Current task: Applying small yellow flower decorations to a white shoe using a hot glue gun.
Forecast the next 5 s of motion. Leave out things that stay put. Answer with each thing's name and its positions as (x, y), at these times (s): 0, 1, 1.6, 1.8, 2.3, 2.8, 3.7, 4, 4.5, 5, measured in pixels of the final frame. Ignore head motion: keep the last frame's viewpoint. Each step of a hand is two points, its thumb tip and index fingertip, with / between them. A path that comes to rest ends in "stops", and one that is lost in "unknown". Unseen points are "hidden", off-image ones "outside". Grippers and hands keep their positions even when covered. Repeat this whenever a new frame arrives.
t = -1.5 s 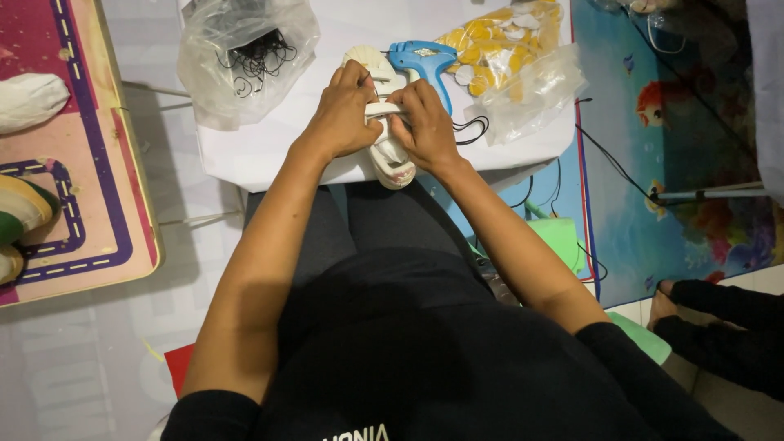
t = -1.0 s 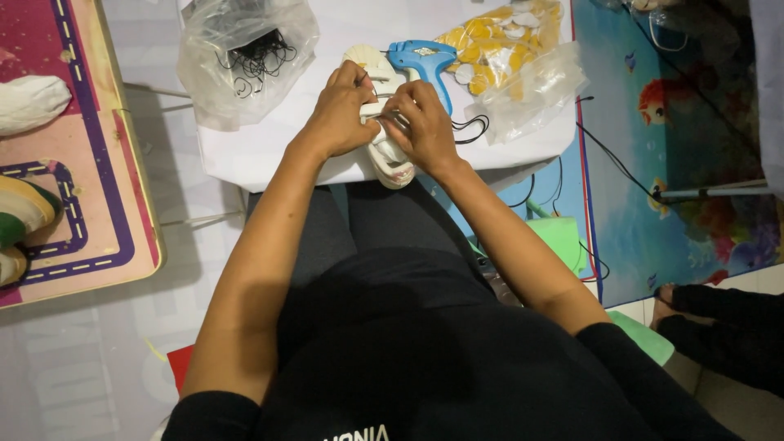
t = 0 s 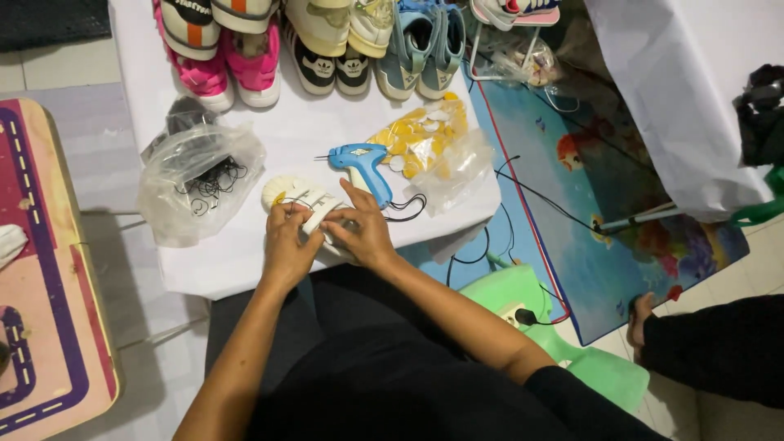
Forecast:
yellow round tag with black string: (279, 197) (279, 197) (279, 197) (279, 197) (279, 197) (289, 207) (297, 202) (303, 207) stops
left hand: (320, 236)/(314, 222) (322, 229)/(312, 215) (318, 225)/(310, 213) (315, 227)/(310, 212) (309, 225)/(297, 204) (286, 224)/(283, 202) (310, 216)/(316, 207) (322, 224)/(324, 218) (321, 231)/(323, 222) (322, 230)/(325, 223)
right hand: (323, 225)/(326, 216) (323, 223)/(327, 214) (325, 219)/(324, 219) (331, 221)/(331, 223) (348, 212)/(343, 209) (344, 208)/(339, 207) (341, 215)/(340, 211) (328, 194)/(324, 193) (317, 211)/(315, 209) (320, 215)/(317, 214)

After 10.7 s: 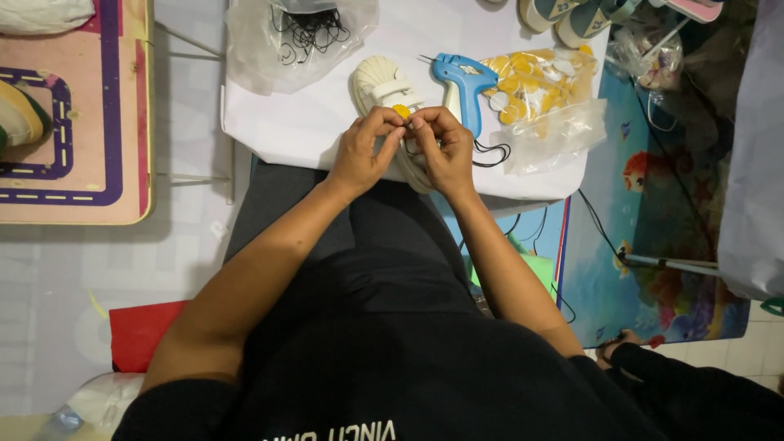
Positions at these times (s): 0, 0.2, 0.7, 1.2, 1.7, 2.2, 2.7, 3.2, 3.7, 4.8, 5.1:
right hand: (415, 119)/(409, 118) (413, 119)/(407, 120) (408, 125)/(407, 122) (425, 117)/(417, 118) (417, 121)/(413, 119) (408, 126)/(405, 122) (409, 125)/(406, 122) (405, 128)/(404, 124) stops

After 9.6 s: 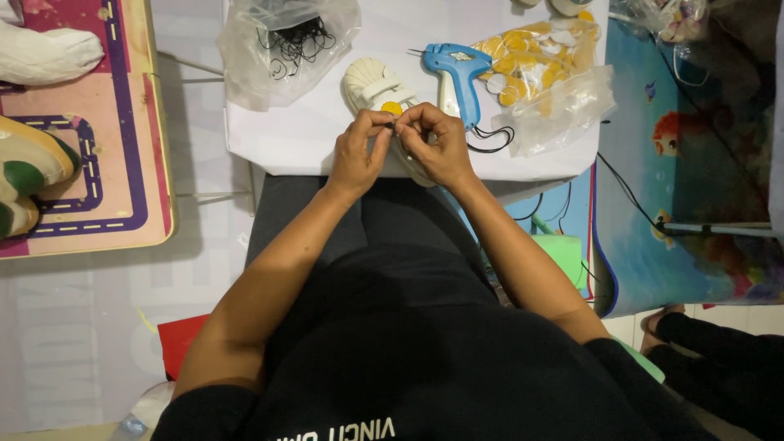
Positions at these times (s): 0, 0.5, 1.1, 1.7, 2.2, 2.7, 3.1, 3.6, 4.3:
left hand: (388, 127)/(390, 119) (389, 127)/(391, 119) (388, 127)/(391, 118) (386, 138)/(392, 129) (384, 140)/(389, 131) (387, 147)/(394, 132) (392, 144)/(392, 142) (383, 130)/(384, 127) (386, 132)/(387, 132)
right hand: (398, 127)/(398, 125) (397, 128)/(398, 127) (396, 130)/(398, 127) (393, 142)/(394, 137) (398, 144)/(400, 140) (403, 147)/(402, 144) (405, 145)/(398, 141) (403, 130)/(397, 115) (398, 133)/(396, 131)

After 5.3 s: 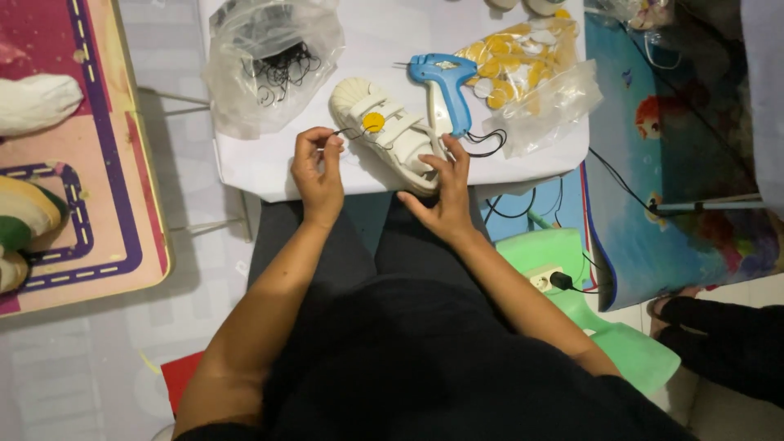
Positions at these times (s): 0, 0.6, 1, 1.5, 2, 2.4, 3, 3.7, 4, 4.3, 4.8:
white strap sneaker: (388, 135) (394, 136) (392, 139) (391, 133) (399, 137) (539, 52) outside outside outside outside outside
yellow round tag with black string: (372, 121) (379, 124) (378, 125) (375, 116) (389, 107) outside hidden hidden hidden hidden hidden
left hand: (333, 136)/(332, 134) (365, 153)/(348, 115) (373, 164)/(347, 117) (392, 178)/(360, 113) (397, 185)/(362, 116) (444, 168)/(430, 94) (415, 145)/(403, 88) (415, 137)/(407, 97) (415, 138)/(408, 102) stops
right hand: (398, 188)/(421, 157) (410, 187)/(427, 155) (410, 187)/(432, 150) (399, 191)/(428, 145) (413, 195)/(441, 172) (515, 125)/(567, 126) outside outside outside outside outside

